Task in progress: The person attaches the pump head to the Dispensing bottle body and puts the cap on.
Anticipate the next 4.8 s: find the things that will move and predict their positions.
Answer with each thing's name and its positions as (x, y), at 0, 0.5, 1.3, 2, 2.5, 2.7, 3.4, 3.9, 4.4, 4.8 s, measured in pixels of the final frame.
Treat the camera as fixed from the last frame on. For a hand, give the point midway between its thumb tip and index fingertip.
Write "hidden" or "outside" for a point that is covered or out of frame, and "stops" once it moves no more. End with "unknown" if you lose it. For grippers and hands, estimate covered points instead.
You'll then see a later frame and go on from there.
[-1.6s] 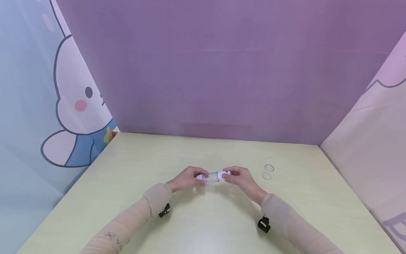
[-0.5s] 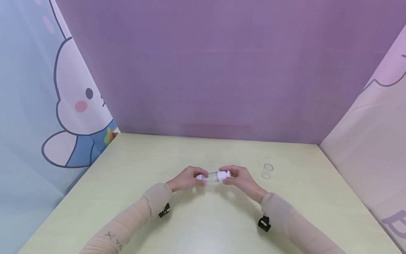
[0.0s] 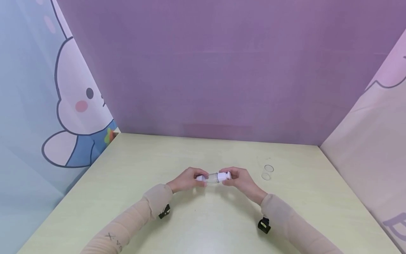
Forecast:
white pump head: (224, 176) (224, 176) (223, 177) (223, 177) (222, 177) (222, 177) (218, 173) stops
right hand: (219, 178) (219, 178) (218, 177) (219, 177) (218, 177) (218, 176) (235, 173) (256, 169) (276, 167) (274, 168)

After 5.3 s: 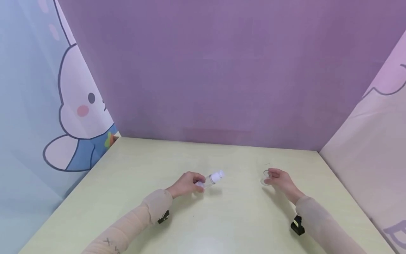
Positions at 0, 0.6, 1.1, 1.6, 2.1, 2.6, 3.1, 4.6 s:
clear dispensing bottle body with white base: (207, 181) (206, 181) (207, 182) (208, 183) (209, 184) (212, 183) (214, 182) (219, 181)
white pump head: (218, 176) (217, 176) (218, 177) (218, 178) (219, 177) (222, 175) (224, 175) (228, 171)
clear plastic cap: (266, 177) (263, 175) (263, 170) (259, 170) (254, 169) (244, 165) (237, 165) (229, 169)
left hand: (204, 186) (203, 185) (205, 186) (205, 188) (207, 187) (210, 187) (212, 186) (217, 184)
right hand: (266, 175) (261, 174) (262, 168) (259, 167) (253, 165) (245, 161) (239, 160) (228, 165)

